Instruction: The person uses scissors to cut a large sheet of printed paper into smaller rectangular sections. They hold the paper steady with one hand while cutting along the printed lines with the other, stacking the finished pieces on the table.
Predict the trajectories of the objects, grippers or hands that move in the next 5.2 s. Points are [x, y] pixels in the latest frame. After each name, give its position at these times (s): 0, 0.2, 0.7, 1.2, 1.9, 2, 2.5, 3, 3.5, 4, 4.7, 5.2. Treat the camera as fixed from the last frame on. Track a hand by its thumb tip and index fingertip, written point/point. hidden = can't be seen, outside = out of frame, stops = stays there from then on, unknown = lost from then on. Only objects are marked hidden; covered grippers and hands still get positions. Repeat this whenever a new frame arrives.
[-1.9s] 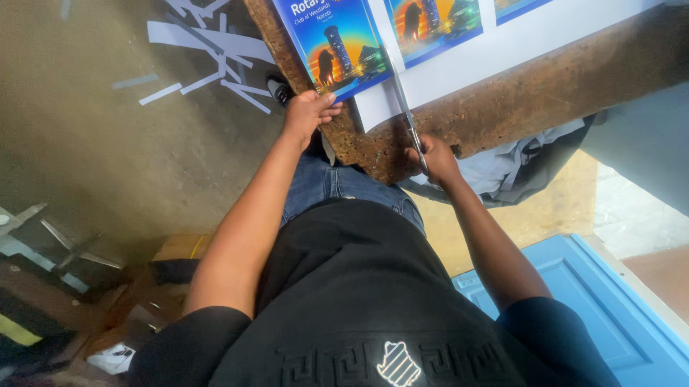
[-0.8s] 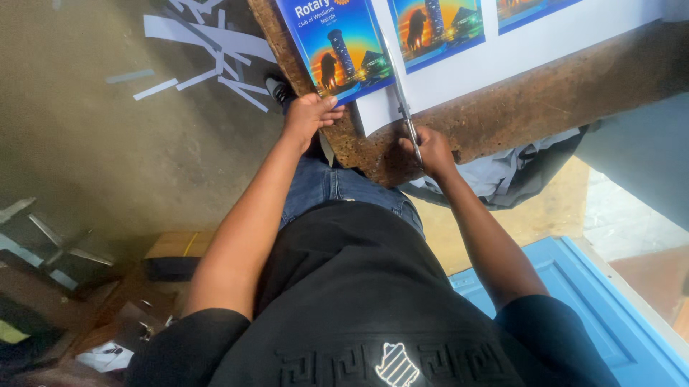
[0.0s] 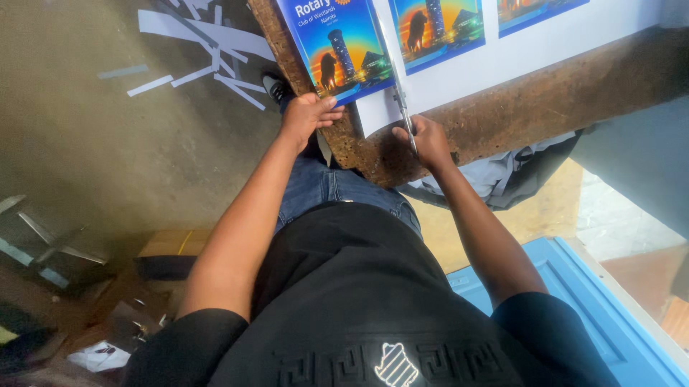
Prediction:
large metal scissors: [402, 101] [401, 97] [398, 88] [396, 77] [389, 61] [389, 61] [387, 50] [384, 47] [384, 44] [383, 43] [387, 36] [383, 29]
bunch of blue Rotary cards: [337, 42] [337, 43] [337, 42] [336, 42] [336, 40] [336, 40] [335, 38] [335, 38] [334, 37] [334, 34] [315, 28] outside
left hand: [337, 98]/[330, 104] [337, 98]/[330, 104] [337, 99]/[328, 104] [336, 99]/[328, 105] [337, 99]/[328, 104] [337, 100]/[328, 104] [334, 97]/[329, 106] [334, 97]/[330, 105] [334, 98]/[331, 105] [334, 98]/[338, 98] [295, 73]/[295, 65] outside
right hand: [394, 130]/[405, 133] [391, 123]/[403, 128] [384, 115]/[402, 124] [376, 98]/[398, 108] [368, 82]/[392, 92] [367, 83]/[392, 93] [363, 70]/[383, 83] [362, 67]/[384, 81] [362, 65]/[390, 75] stops

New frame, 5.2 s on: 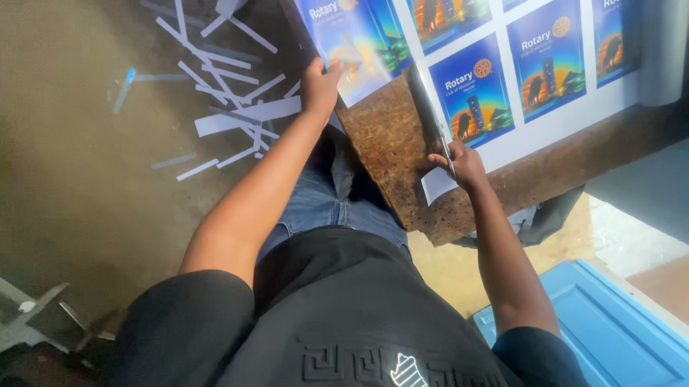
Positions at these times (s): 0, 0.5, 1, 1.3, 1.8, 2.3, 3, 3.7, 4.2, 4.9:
large metal scissors: [439, 129] [441, 133] [441, 137] [435, 127] [431, 117] [432, 121] [430, 123] [428, 109] [427, 109] [427, 103]
left hand: [338, 65]/[324, 78] [336, 59]/[327, 66] [344, 64]/[326, 71] [338, 72]/[327, 80] [350, 60]/[336, 69] [347, 62]/[337, 70] [345, 61]/[334, 70] [346, 58]/[333, 70] stops
right hand: [429, 155]/[447, 161] [433, 157]/[447, 161] [437, 165]/[448, 170] [429, 150]/[439, 155] [426, 142]/[435, 146] [424, 141]/[434, 145] [425, 145]/[436, 149] [422, 133]/[429, 134] [422, 132]/[431, 135] [417, 122]/[428, 125]

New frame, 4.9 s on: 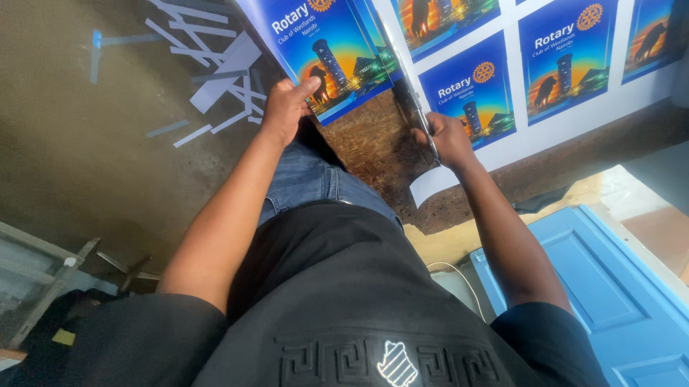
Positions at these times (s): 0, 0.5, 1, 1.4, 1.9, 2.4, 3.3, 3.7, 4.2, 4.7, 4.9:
large metal scissors: [420, 111] [417, 101] [416, 102] [409, 87] [408, 81] [404, 70] [394, 51] [392, 44] [392, 44] [398, 27] [400, 27]
bunch of blue Rotary cards: [320, 46] [321, 47] [320, 49] [320, 50] [322, 51] [324, 51] [321, 48] [321, 47] [321, 48] [288, 29] outside
left hand: [323, 76]/[313, 82] [322, 79]/[312, 84] [324, 78]/[315, 86] [324, 78]/[315, 85] [321, 82]/[315, 88] [322, 84]/[316, 90] [318, 84]/[315, 90] [318, 83]/[317, 87] [320, 82]/[320, 85] [288, 77]/[288, 74] outside/[233, 8]
right hand: [409, 133]/[420, 135] [400, 122]/[419, 124] [394, 122]/[417, 126] [384, 105]/[409, 109] [382, 103]/[409, 107] [378, 94]/[406, 95] [371, 75]/[397, 81] [368, 66]/[405, 67] [370, 66]/[411, 64] [383, 45]/[401, 56] [384, 49]/[410, 64]

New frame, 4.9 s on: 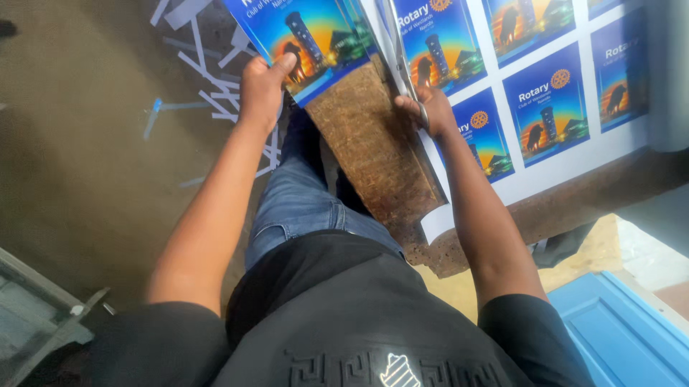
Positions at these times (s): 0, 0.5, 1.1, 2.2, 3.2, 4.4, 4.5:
large metal scissors: [409, 82] [406, 78] [409, 69] [391, 68] [394, 85] [384, 59] [378, 49]
bunch of blue Rotary cards: [305, 32] outside outside outside outside outside outside
left hand: [290, 56]/[286, 66] outside/[258, 1] outside [283, 0]/[277, 1] outside/[274, 3] outside outside
right hand: [397, 97]/[417, 110] [397, 97]/[412, 112] [403, 97]/[411, 107] [383, 90]/[398, 96] [388, 106]/[397, 107] [373, 76]/[385, 81] [367, 65]/[380, 69]

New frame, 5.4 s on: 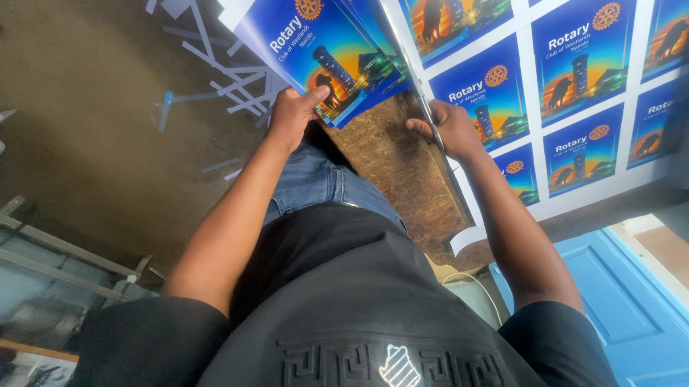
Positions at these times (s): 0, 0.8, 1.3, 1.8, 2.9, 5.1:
large metal scissors: [424, 104] [419, 88] [415, 81] [412, 72] [403, 53] [431, 140]
bunch of blue Rotary cards: [320, 48] [320, 51] [320, 52] [321, 52] [322, 51] outside
left hand: [331, 89]/[325, 84] [337, 85]/[330, 80] [338, 86]/[331, 82] [337, 87]/[331, 83] [329, 91]/[329, 89] outside
right hand: [405, 123]/[424, 126] [395, 109]/[420, 112] [392, 102]/[420, 107] [388, 91]/[416, 95] [380, 75]/[420, 74] [419, 173]/[428, 179]

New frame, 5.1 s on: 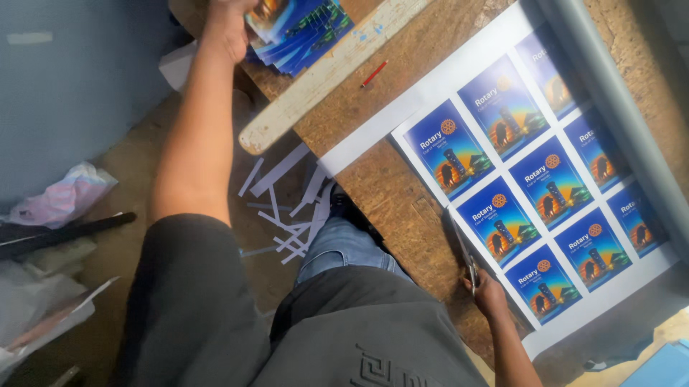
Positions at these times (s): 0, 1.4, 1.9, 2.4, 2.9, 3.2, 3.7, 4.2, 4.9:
large metal scissors: [466, 254] [469, 282] [545, 281] [535, 279] [510, 305] [501, 314] [501, 315] [514, 302] [503, 286]
large printed sheet of Rotary designs: [538, 188] [538, 188] [530, 207] [507, 224] [492, 241] [488, 244] [494, 245] [496, 238] [500, 231]
bunch of blue Rotary cards: [282, 16] [267, 22] stops
left hand: [263, 6]/[261, 3] [413, 176]/[412, 174] [417, 169]/[412, 169] [406, 178]/[401, 180] [382, 210]/[377, 212] [377, 222]/[373, 225] [378, 225]/[373, 229] [408, 232]/[402, 220] [449, 240]/[440, 188]
right hand: [465, 280]/[473, 285] [461, 306]/[472, 308] [532, 305]/[544, 307] [521, 306]/[534, 306] [498, 334]/[514, 331] [491, 340]/[511, 334] [490, 339]/[502, 342] [492, 324]/[505, 332] [515, 302]/[522, 300]

